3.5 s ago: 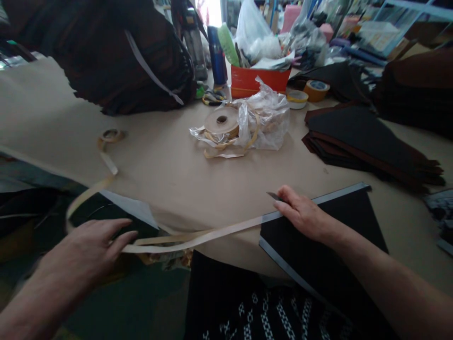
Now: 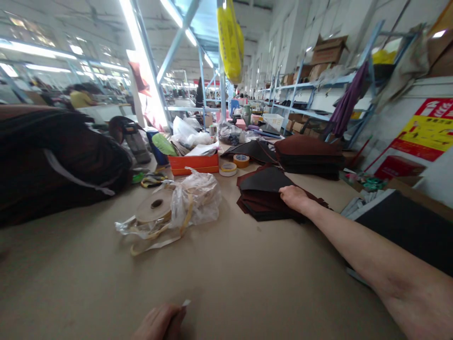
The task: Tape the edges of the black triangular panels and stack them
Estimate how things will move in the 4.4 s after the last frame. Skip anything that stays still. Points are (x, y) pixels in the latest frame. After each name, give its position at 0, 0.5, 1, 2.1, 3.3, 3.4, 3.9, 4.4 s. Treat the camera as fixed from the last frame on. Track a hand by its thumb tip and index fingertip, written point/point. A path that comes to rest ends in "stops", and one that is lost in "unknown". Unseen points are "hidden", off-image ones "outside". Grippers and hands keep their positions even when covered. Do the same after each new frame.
black triangular panel: (265, 180) (260, 247) (258, 257) stops
yellow-handled blade: hidden (281, 298) (308, 311) (309, 291) (344, 266) (343, 269) (340, 272) (334, 253)
long strip of double-sided tape: hidden (177, 308) (266, 338) (285, 325) (287, 297) (288, 296) (287, 297) (287, 300)
right hand: (279, 195)/(280, 194) (294, 286)/(279, 281) (299, 324)/(286, 305) (298, 319)/(306, 325) (344, 276)/(347, 285) (344, 277)/(346, 286) (340, 277)/(345, 286) (326, 261)/(329, 270)

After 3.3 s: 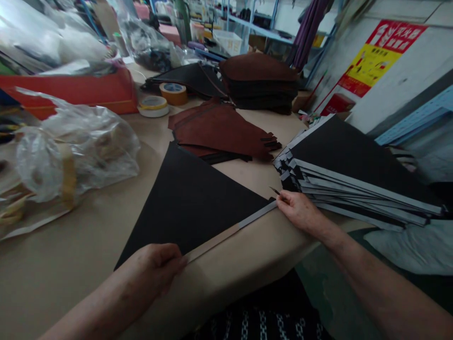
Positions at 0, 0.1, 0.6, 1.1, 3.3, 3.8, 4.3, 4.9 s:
yellow-handled blade: (279, 194) (277, 196) (275, 199) (268, 184) hidden (148, 282) (137, 276) (153, 314)
long strip of double-sided tape: (223, 235) (224, 234) (222, 236) (218, 241) hidden outside outside outside
right hand: (278, 202)/(280, 207) (278, 202)/(279, 208) (275, 203)/(277, 209) (259, 194)/(262, 201) unknown

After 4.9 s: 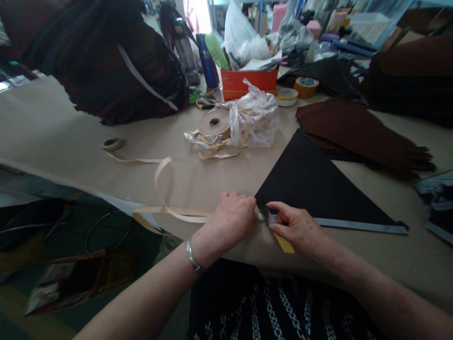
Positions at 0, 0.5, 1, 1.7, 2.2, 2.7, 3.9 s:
black triangular panel: (313, 186) (313, 186) (313, 186) (303, 187) (325, 211) (335, 237) (335, 237)
yellow-handled blade: (277, 232) (276, 234) (274, 234) (366, 189) (386, 244) (445, 276) (370, 166)
long strip of double-sided tape: (188, 216) (184, 218) (183, 219) (161, 193) (158, 186) (199, 199) (296, 203)
left hand: (253, 212)/(250, 213) (253, 211)/(248, 214) (252, 212)/(251, 216) (256, 212)/(245, 222) (268, 219)/(259, 225) (315, 234)/(302, 241) (279, 210)/(268, 222)
right hand: (273, 226)/(265, 210) (271, 226)/(262, 210) (270, 225)/(261, 213) (371, 197)/(362, 199) (382, 253)/(373, 256) (408, 282)/(396, 276) (363, 178)/(364, 180)

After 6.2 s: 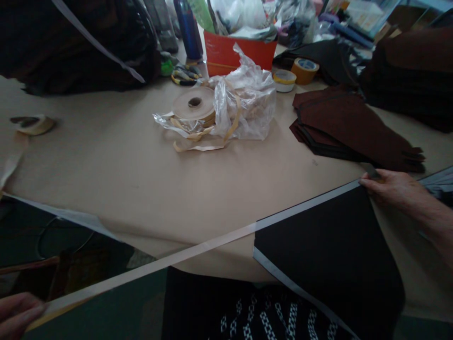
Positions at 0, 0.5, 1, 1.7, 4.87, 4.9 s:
black triangular panel with brown back: (350, 123) (350, 123) (350, 123) (350, 123) (339, 115) (339, 114)
yellow-handled blade: (372, 173) (264, 221) (271, 210) (270, 250) hidden hidden
long strip of double-sided tape: (191, 252) (165, 262) (172, 264) (110, 278) (224, 202) (224, 202)
right hand: (361, 181)/(364, 182) (265, 226)/(266, 231) (277, 219)/(277, 228) (265, 240)/(259, 234) (367, 146)/(366, 142) (368, 146)/(367, 141)

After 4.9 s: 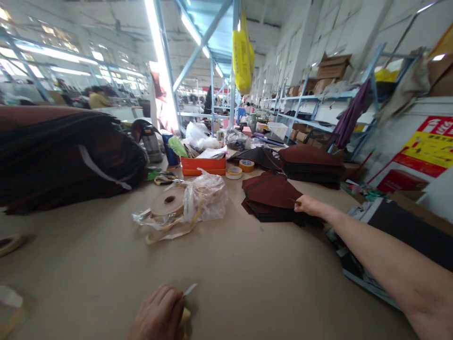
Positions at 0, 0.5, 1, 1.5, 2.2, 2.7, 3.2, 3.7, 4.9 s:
black triangular panel with brown back: (273, 191) (289, 174) (284, 253) (250, 259) stops
yellow-handled blade: hidden (310, 155) (269, 185) (252, 264) (280, 320) (344, 290) (341, 303) (340, 302) (323, 286)
long strip of double-sided tape: (189, 290) (189, 292) (173, 306) (222, 338) outside (277, 306) (274, 306) (276, 306) (219, 314)
left hand: (181, 300)/(180, 312) (183, 299)/(179, 313) (176, 313)/(166, 327) outside outside (248, 313)/(235, 328) (239, 301)/(228, 316) (240, 302)/(228, 314) (170, 315)/(155, 335)
right hand: (293, 210)/(294, 206) (315, 162)/(313, 160) (274, 182)/(276, 185) (247, 278)/(241, 273) outside (338, 305)/(341, 311) (338, 309)/(337, 317) (340, 313)/(339, 319) (311, 299)/(314, 303)

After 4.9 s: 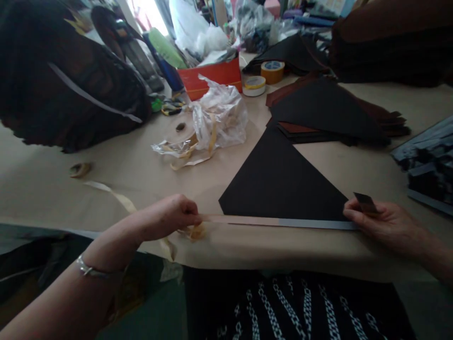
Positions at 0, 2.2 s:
long strip of double-sided tape: (244, 220) (190, 220)
left hand: (200, 220)/(192, 230) (113, 221)/(106, 216)

